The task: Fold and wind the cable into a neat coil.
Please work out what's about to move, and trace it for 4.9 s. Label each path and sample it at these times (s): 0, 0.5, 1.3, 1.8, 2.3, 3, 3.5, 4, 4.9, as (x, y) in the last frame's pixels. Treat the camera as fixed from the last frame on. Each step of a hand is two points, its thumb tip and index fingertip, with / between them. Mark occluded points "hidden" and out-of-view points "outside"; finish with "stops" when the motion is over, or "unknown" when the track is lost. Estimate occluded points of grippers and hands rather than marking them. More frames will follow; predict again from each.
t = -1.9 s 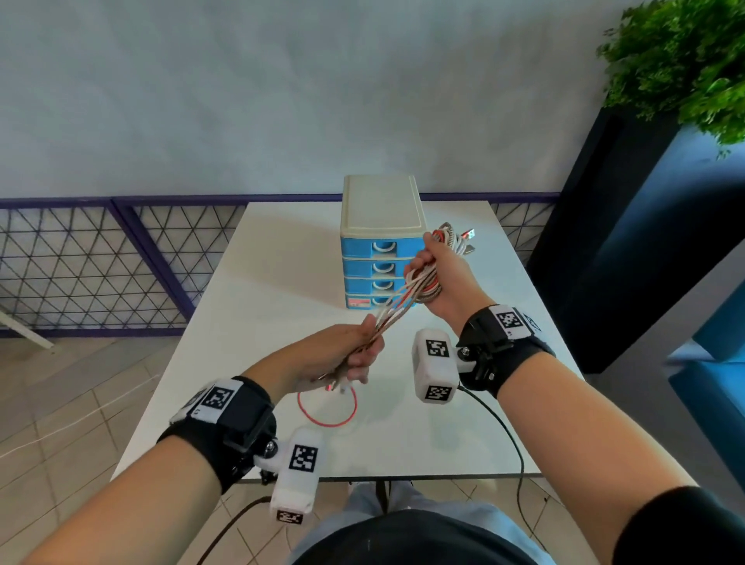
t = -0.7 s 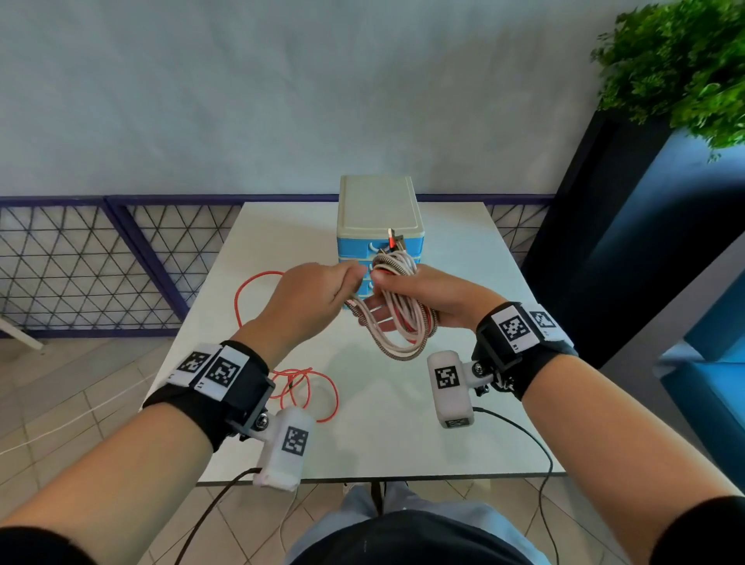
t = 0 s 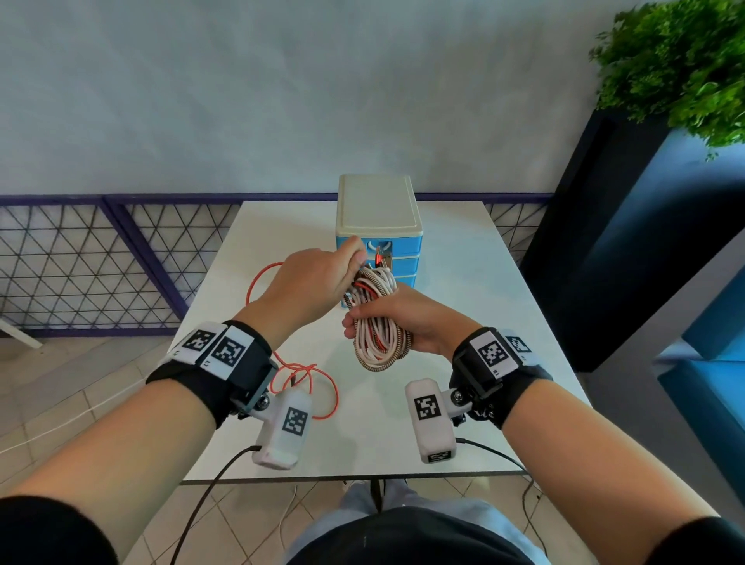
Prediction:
bundle of red and white cables: (377, 317) (414, 299) (403, 294) (420, 284) (400, 306) (418, 299) (414, 287) (435, 282) (420, 303)
left hand: (364, 253)/(356, 256) (320, 269)/(326, 284) (403, 299)/(395, 315) (363, 322)/(359, 332) (376, 297)/(371, 295) (399, 293)/(405, 305) (402, 291)/(398, 310) (354, 330)/(359, 341) (364, 300)/(371, 319)
right hand: (350, 314)/(348, 309) (395, 293)/(392, 290) (382, 280)/(383, 283) (405, 260)/(402, 266) (376, 299)/(371, 296) (396, 261)/(385, 271) (396, 273)/(399, 270) (415, 263)/(414, 265) (406, 298)/(405, 285)

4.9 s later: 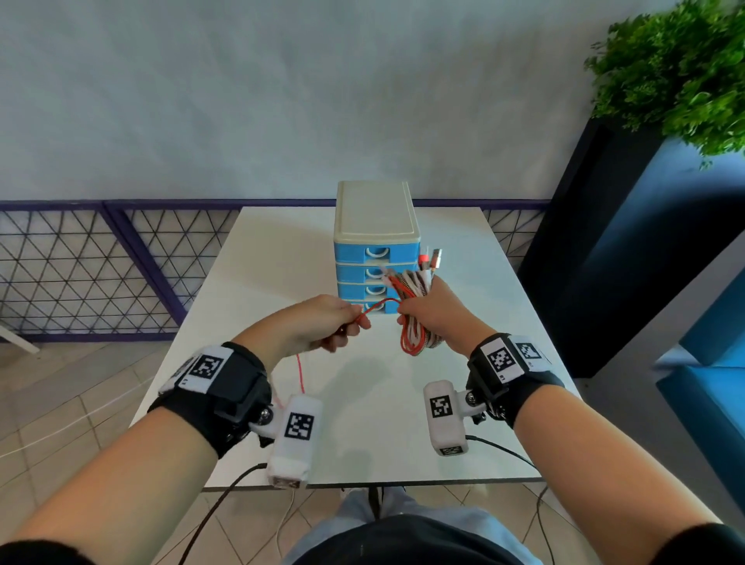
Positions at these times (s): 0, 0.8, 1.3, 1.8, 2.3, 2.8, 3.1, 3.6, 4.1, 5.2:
bundle of red and white cables: (417, 310) (403, 306) (456, 273) (407, 312) (428, 308) (405, 305) (423, 291) (425, 304) (401, 319) (371, 315)
left hand: (361, 306)/(368, 326) (406, 313)/(406, 322) (369, 354)/(353, 377) (378, 302)/(378, 304) (352, 293)/(359, 308) (407, 303)/(410, 311) (390, 312)/(389, 328) (368, 305)/(366, 312) (367, 287)/(368, 287) (363, 324)/(371, 296)
right hand: (403, 304)/(403, 292) (379, 274)/(372, 276) (444, 255)/(445, 257) (385, 303)/(378, 284) (410, 297)/(412, 289) (384, 275)/(372, 279) (410, 280)/(412, 269) (403, 289)/(401, 279) (380, 315)/(377, 308) (366, 353)/(383, 273)

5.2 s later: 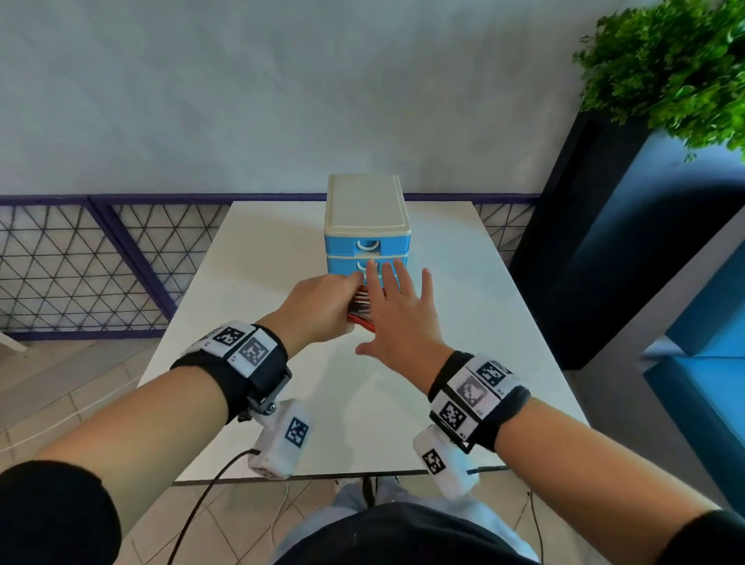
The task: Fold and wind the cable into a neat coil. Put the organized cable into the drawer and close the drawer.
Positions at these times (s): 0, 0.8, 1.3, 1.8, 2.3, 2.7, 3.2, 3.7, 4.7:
bundle of red and white cables: (361, 306) (368, 284) (357, 267) (379, 252) (373, 254) (360, 257) (358, 246) (368, 247) hidden
blue plastic drawer: (368, 246) (368, 246) (370, 240) (362, 241) (358, 264) (358, 264) (358, 264) (358, 264) (360, 234)
left hand: (354, 316)/(361, 288) (350, 240)/(357, 237) (327, 236)/(346, 229) (342, 274)/(348, 237) (331, 238)/(347, 230) (342, 252)/(354, 239) (367, 254)/(350, 231) (360, 264)/(354, 231) (346, 242)/(347, 227)
right hand: (357, 344)/(373, 265) (388, 286)/(381, 271) (380, 276)/(365, 250) (405, 274)/(392, 264) (404, 255)/(401, 249) (380, 261)/(389, 261) (355, 263)/(364, 255) (362, 280)/(359, 268) (387, 226)/(372, 224)

